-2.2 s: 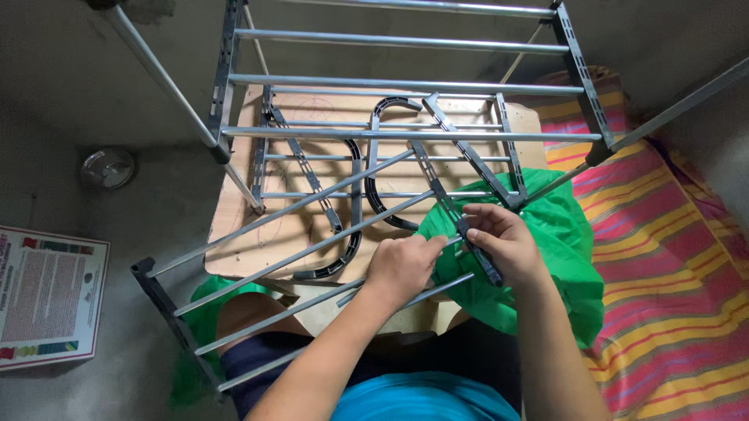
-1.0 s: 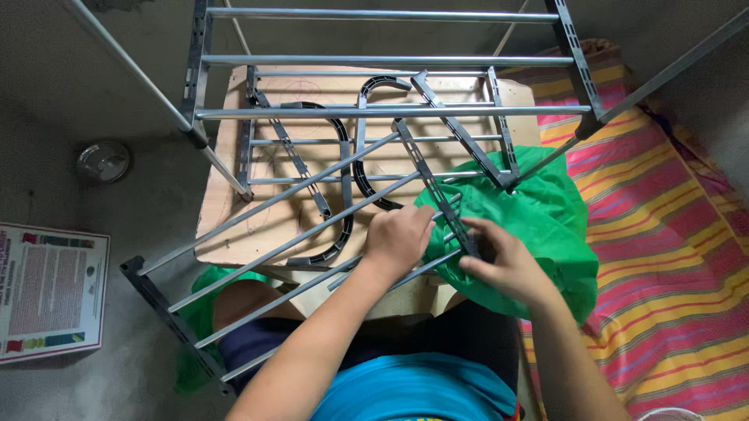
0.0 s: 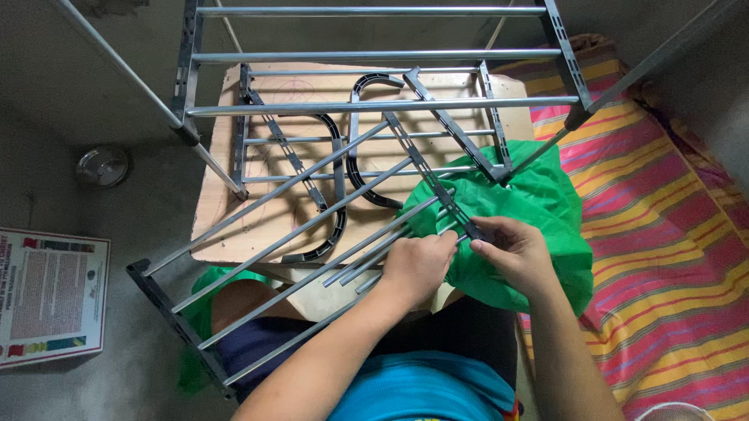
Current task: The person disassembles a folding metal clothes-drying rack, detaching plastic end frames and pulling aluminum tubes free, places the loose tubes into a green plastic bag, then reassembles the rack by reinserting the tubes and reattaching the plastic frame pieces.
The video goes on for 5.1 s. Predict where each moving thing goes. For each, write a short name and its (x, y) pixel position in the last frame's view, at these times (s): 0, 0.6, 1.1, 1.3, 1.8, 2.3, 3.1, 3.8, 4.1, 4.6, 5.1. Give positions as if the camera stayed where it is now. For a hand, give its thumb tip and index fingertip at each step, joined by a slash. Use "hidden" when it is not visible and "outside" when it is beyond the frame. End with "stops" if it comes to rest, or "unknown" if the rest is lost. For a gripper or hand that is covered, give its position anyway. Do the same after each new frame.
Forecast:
rack shelf with four metal rods and black ends: (307, 251) (304, 247) (309, 245) (309, 243) (311, 240) (311, 242) (311, 237) (349, 263) (348, 276) (353, 291) (361, 297)
left hand: (455, 249)/(449, 249) (458, 252)/(451, 250) (461, 252)/(457, 248) (464, 250)/(458, 247) (465, 252)/(460, 248) (465, 252)/(458, 249) (412, 228)/(399, 232) (268, 275)/(230, 262) (139, 292)/(170, 289) (153, 292)/(187, 308) (157, 296)/(190, 313)
right hand: (474, 246)/(470, 222) (475, 248)/(475, 231) (482, 245)/(482, 230) (484, 243)/(484, 228) (489, 242)/(489, 227) (478, 252)/(480, 236) (480, 256)/(484, 248) (506, 257)/(492, 231) (515, 271)/(503, 241) (535, 252)/(514, 250) (541, 264)/(520, 265)

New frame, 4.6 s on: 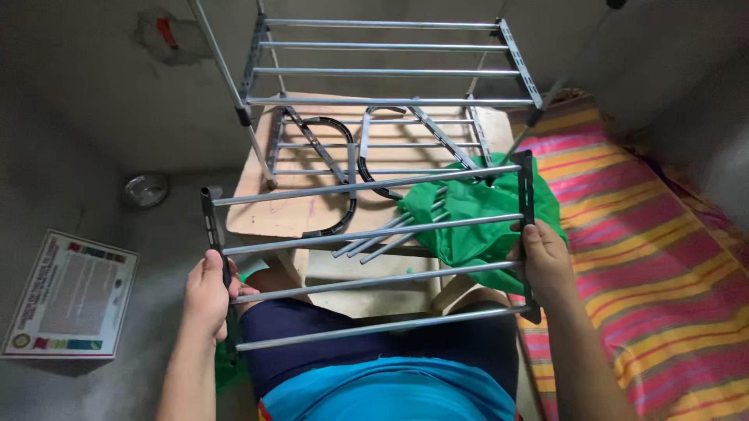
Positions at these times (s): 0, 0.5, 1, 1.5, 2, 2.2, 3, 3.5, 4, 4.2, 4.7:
rack shelf with four metal rods and black ends: (374, 257) (381, 262) (391, 264) (405, 263) (413, 247) (399, 257) (290, 281) (285, 124) outside outside outside
left hand: (211, 249)/(235, 269) (217, 249)/(239, 269) (227, 249)/(249, 267) (239, 247)/(259, 253) (273, 262)/(259, 220) (260, 261)/(254, 235) (107, 360)/(129, 338) outside/(22, 282) (200, 111)/(198, 106) (331, 53)/(298, 45) outside/(379, 9)
right hand: (530, 226)/(513, 228) (536, 237)/(519, 242) (540, 239)/(524, 240) (550, 238)/(537, 236) (559, 255)/(553, 234) (542, 267)/(539, 232) (462, 251)/(452, 204) outside (550, 88)/(548, 48) (542, 126)/(513, 67) (538, 31)/(510, 19)

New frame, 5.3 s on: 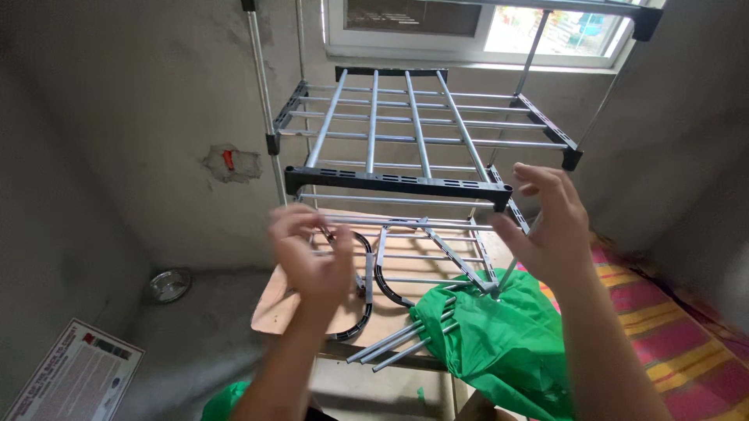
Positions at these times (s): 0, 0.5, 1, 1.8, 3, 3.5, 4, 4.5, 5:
rack shelf with four metal rods and black ends: (394, 122) (393, 118) (414, 128) (344, 226) (358, 228) (355, 214) (426, 194) (388, 170) (431, 124)
left hand: (344, 222)/(315, 214) (392, 201)/(372, 184) (331, 215)/(342, 206) (141, 318)/(182, 302) (149, 290)/(196, 295) (148, 299)/(185, 299) (278, 283)/(302, 287) (259, 285)/(280, 290) (421, 174)/(425, 181)
right hand: (496, 214)/(518, 169) (469, 219)/(483, 187) (525, 233)/(520, 213) (549, 206)/(528, 210) (551, 199)/(534, 217) (581, 148)/(554, 154) (625, 158)/(658, 127) (562, 193)/(584, 160) (529, 204)/(540, 173)

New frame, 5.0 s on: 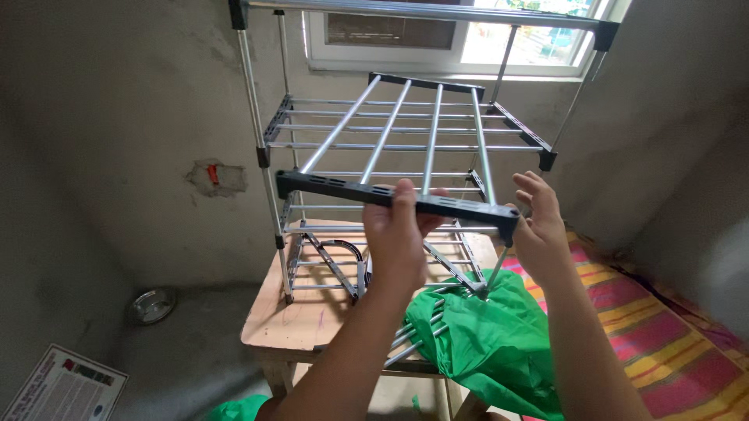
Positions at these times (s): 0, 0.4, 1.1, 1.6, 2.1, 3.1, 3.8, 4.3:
rack shelf with four metal rods and black ends: (412, 134) (395, 133) (402, 166) stops
green plastic bag: (486, 339) (486, 339) (486, 339) (481, 326) (489, 316) (490, 323) (494, 320) (494, 326)
left hand: (403, 181)/(408, 188) (429, 178)/(442, 182) (415, 288)/(404, 287) (427, 338)/(432, 332) (438, 270)/(428, 256) (522, 346)/(526, 334) (539, 375)/(544, 343) (537, 402)/(535, 391)
right hand: (507, 207)/(517, 177) (496, 223)/(508, 195) (485, 295)/(489, 259) (504, 336)/(507, 331) (522, 281)/(529, 274) (560, 341)/(553, 324) (574, 319)/(569, 306) (579, 341)/(569, 327)

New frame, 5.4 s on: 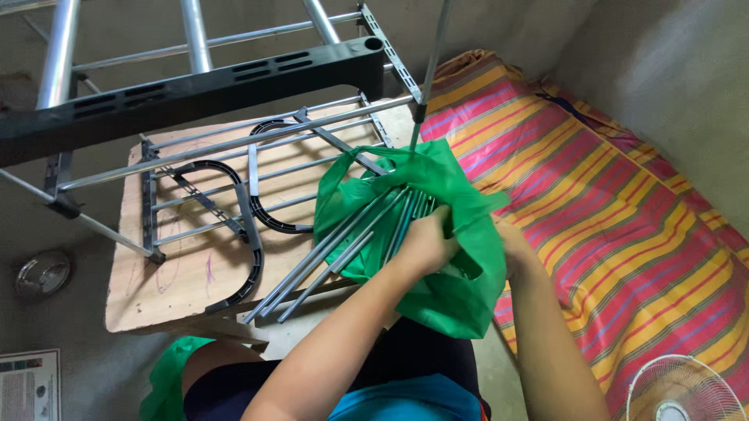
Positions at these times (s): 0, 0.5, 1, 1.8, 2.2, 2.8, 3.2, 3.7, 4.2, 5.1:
green plastic bag: (415, 234) (412, 229) (418, 231) (429, 232) (428, 228) (437, 226) (437, 230) (449, 232) (440, 232) (433, 222)
pair of short metal tubes: hidden hidden hidden (371, 224) (349, 217) (254, 231) (202, 259) (202, 279) (202, 276) (191, 283)
left hand: (467, 237)/(454, 213) (476, 261)/(477, 220) (428, 229)/(405, 199) (367, 226)/(370, 223) (331, 227)/(328, 217) (236, 252)/(232, 245) (176, 285)/(172, 275) (174, 296)/(170, 286) (208, 282)/(198, 277) (499, 282)/(498, 228)
right hand: (475, 219)/(462, 214) (456, 214)/(441, 210) (456, 207)/(441, 205) (494, 202)/(474, 201) (495, 208)/(475, 207) (493, 199)/(477, 198) (492, 197)/(478, 198) (487, 190)/(477, 192) (525, 188)/(518, 189) (512, 166)/(514, 145)

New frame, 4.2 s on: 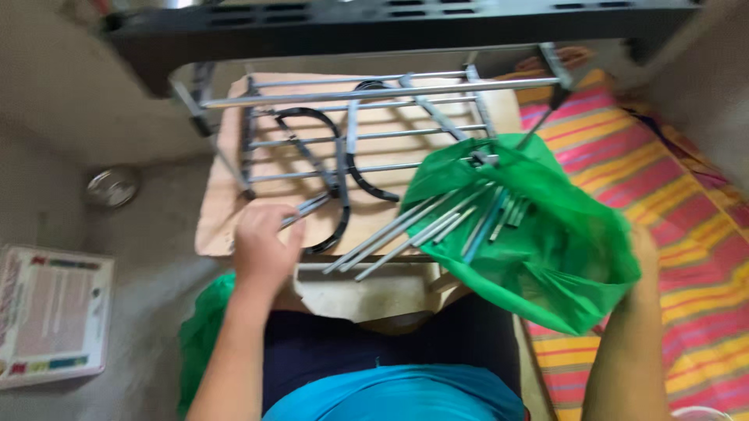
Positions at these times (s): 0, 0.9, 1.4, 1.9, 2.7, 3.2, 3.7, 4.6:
green plastic bag: (521, 228) (534, 214) (527, 230) (516, 222) (522, 216) (522, 211) (518, 214) (500, 231)
pair of short metal tubes: hidden hidden hidden hidden hidden (495, 206) (432, 203) (282, 218)
left hand: (303, 222)/(294, 216) (600, 291)/(605, 236) (612, 343)/(650, 278) (592, 316)/(617, 254) (527, 236)/(515, 210) (499, 236)/(497, 236) (396, 231)/(385, 236) (244, 234)/(241, 224)
right hand: (635, 202)/(623, 202) (647, 174)/(652, 153) (591, 214)/(568, 205) (623, 193)/(616, 184) (624, 160)/(623, 127) (628, 152)/(626, 119) (613, 164)/(611, 136) (532, 223)/(537, 197)

